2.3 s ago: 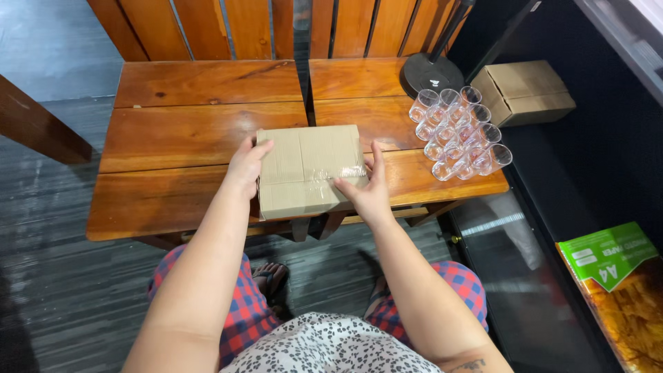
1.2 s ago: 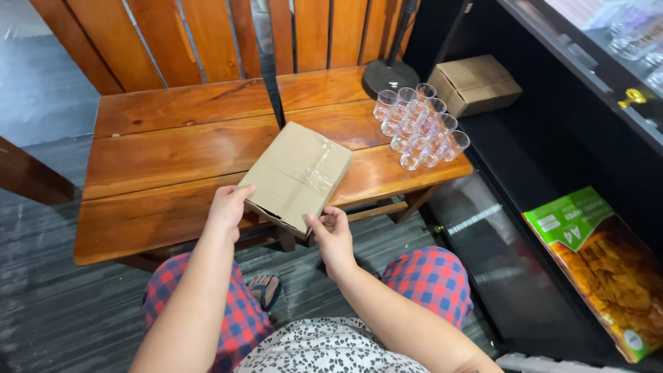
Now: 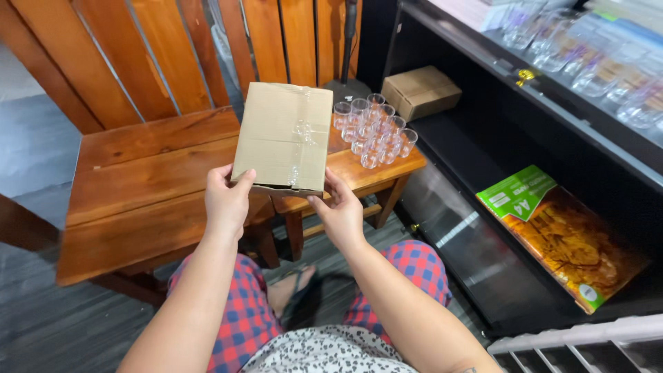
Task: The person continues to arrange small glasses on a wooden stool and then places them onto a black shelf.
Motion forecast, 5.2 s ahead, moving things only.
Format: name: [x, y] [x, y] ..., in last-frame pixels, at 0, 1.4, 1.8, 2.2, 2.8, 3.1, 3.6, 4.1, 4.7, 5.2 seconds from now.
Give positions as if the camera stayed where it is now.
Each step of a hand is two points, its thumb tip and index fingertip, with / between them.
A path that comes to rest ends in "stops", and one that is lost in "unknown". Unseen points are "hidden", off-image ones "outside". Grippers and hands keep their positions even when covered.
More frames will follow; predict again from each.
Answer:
taped cardboard box: [283, 139] [399, 84] [406, 80] [413, 82] [423, 84] [422, 85] [421, 83] [426, 87] stops
left hand: [254, 170]/[235, 168] [371, 86]/[356, 89] [381, 71]/[369, 70] [388, 72]/[378, 70] [398, 73]/[391, 70] [398, 75]/[388, 75] [400, 73]/[385, 71] [372, 134]/[372, 127] [359, 174]/[355, 166] [370, 175]/[364, 163]
right hand: [307, 199]/[326, 169] [399, 121]/[420, 111] [399, 104]/[419, 98] [403, 105]/[423, 102] [412, 100]/[430, 103] [414, 98]/[432, 100] [419, 99]/[435, 99] [423, 160]/[426, 155] [379, 183]/[387, 177] [371, 181]/[383, 172]

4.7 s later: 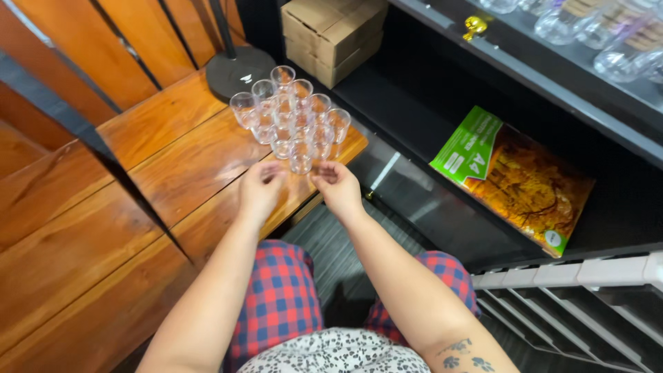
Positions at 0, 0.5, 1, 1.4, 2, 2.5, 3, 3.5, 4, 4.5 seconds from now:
small clear glass: [300, 157] [300, 157] [313, 166] [418, 162] [553, 212] [573, 221] [577, 222] [576, 222] [567, 220] [567, 220]
left hand: [284, 173]/[277, 163] [299, 171]/[286, 156] [316, 183]/[298, 167] [418, 179]/[405, 158] [547, 224]/[537, 204] [561, 231]/[551, 212] [564, 235]/[560, 214] [566, 236]/[560, 211] [486, 197]/[474, 183] [323, 154]/[318, 149]
right hand: [312, 179]/[319, 166] [302, 179]/[313, 160] [312, 184]/[324, 167] [409, 178]/[425, 166] [537, 223]/[561, 220] [549, 230]/[575, 231] [541, 237]/[577, 239] [534, 237]/[571, 239] [483, 199]/[496, 198] [360, 164]/[366, 158]

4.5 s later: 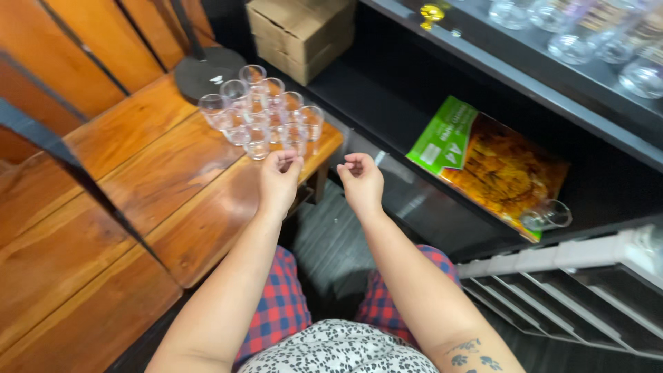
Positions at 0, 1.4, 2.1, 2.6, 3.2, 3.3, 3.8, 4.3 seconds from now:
small clear glass: [293, 139] [300, 146] [332, 146] [455, 161] [511, 186] [512, 187] [519, 187] [520, 189]
left hand: [300, 159]/[295, 154] [303, 161]/[286, 146] [340, 162]/[321, 146] [452, 180]/[442, 160] [510, 201]/[499, 181] [513, 203]/[501, 183] [516, 205]/[504, 187] [517, 205]/[507, 187]
right hand: [339, 167]/[345, 160] [302, 163]/[311, 148] [337, 165]/[345, 150] [445, 179]/[461, 171] [502, 202]/[518, 195] [503, 205]/[520, 196] [511, 215]/[536, 222] [511, 212]/[541, 218]

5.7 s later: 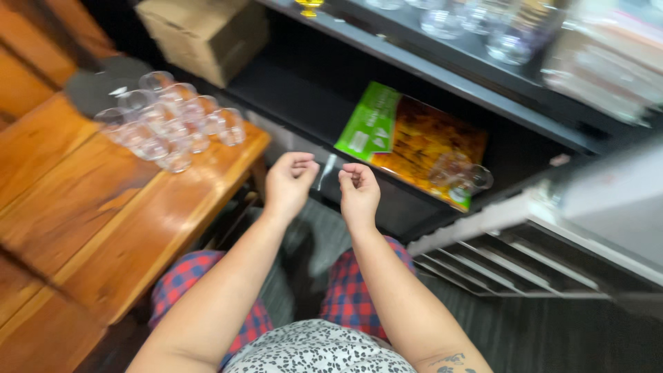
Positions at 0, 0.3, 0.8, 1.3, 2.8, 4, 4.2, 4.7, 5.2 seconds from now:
small clear glass: [169, 155] [169, 155] [169, 155] [171, 157] [243, 154] [417, 154] [419, 156] stops
left hand: [315, 165]/[311, 156] [199, 166]/[194, 159] [166, 170]/[147, 163] [174, 170]/[157, 159] [249, 169]/[230, 153] [414, 170]/[408, 146] stops
right hand: [342, 173]/[345, 168] [270, 176]/[271, 170] [185, 189]/[194, 163] [180, 181]/[185, 151] [241, 173]/[253, 152] [410, 172]/[426, 163] [410, 171]/[426, 163] [413, 174]/[426, 168] [413, 178]/[426, 171]

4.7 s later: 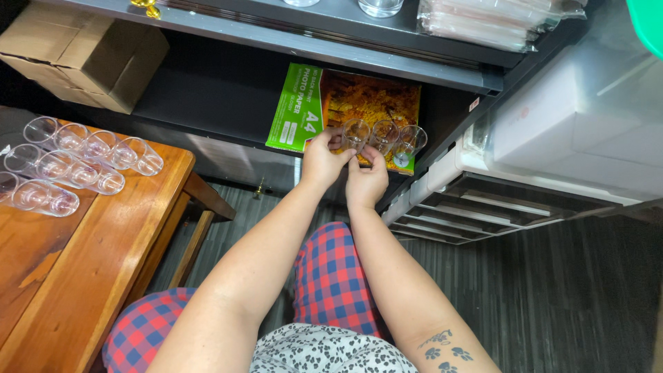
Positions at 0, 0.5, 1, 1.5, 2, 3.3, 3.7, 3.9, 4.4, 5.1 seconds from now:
small clear glass: [141, 156] [141, 156] [141, 156] [141, 156] [141, 156] [146, 158] [199, 146] [243, 143] [305, 133] [320, 134]
left hand: [355, 153]/[344, 131] [354, 151]/[343, 130] [334, 165]/[323, 150] [235, 190]/[231, 180] [132, 201]/[126, 196] [156, 172]/[132, 161] [201, 165]/[183, 149] [244, 159]/[229, 143] [310, 147]/[293, 134] [323, 146]/[307, 132]
right hand: [353, 157]/[365, 148] [355, 161]/[366, 151] [339, 165]/[338, 158] [239, 189]/[231, 184] [156, 194]/[154, 187] [159, 173]/[161, 150] [210, 163]/[218, 141] [252, 159]/[262, 139] [307, 149]/[319, 136] [315, 151]/[329, 140]

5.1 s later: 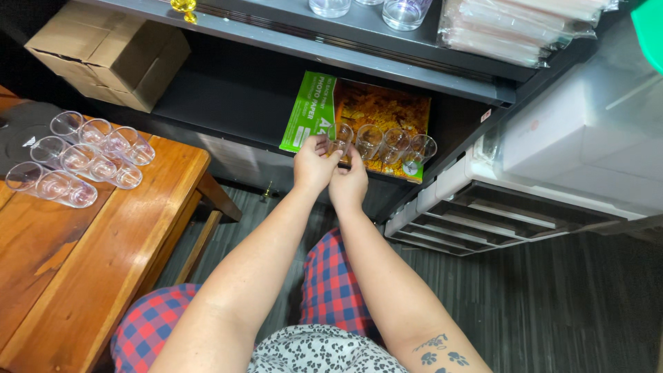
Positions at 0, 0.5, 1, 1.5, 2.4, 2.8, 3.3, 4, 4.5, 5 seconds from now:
small clear glass: [118, 172] [118, 172] [118, 172] [118, 172] [112, 177] [112, 179] [117, 179] [243, 149] [298, 146] [310, 140]
left hand: [343, 152]/[327, 138] [343, 151]/[328, 136] [331, 161]/[311, 148] [241, 179]/[232, 173] [122, 194]/[106, 189] [129, 193]/[103, 183] [136, 192]/[109, 182] [254, 164]/[235, 148] [302, 157]/[287, 141] [312, 154]/[299, 136]
right hand: [334, 156]/[348, 146] [334, 164]/[349, 151] [329, 167]/[337, 159] [237, 182]/[237, 173] [128, 197]/[137, 171] [129, 193]/[131, 171] [131, 192]/[134, 173] [250, 166]/[260, 150] [297, 162]/[314, 145] [304, 160]/[320, 145]

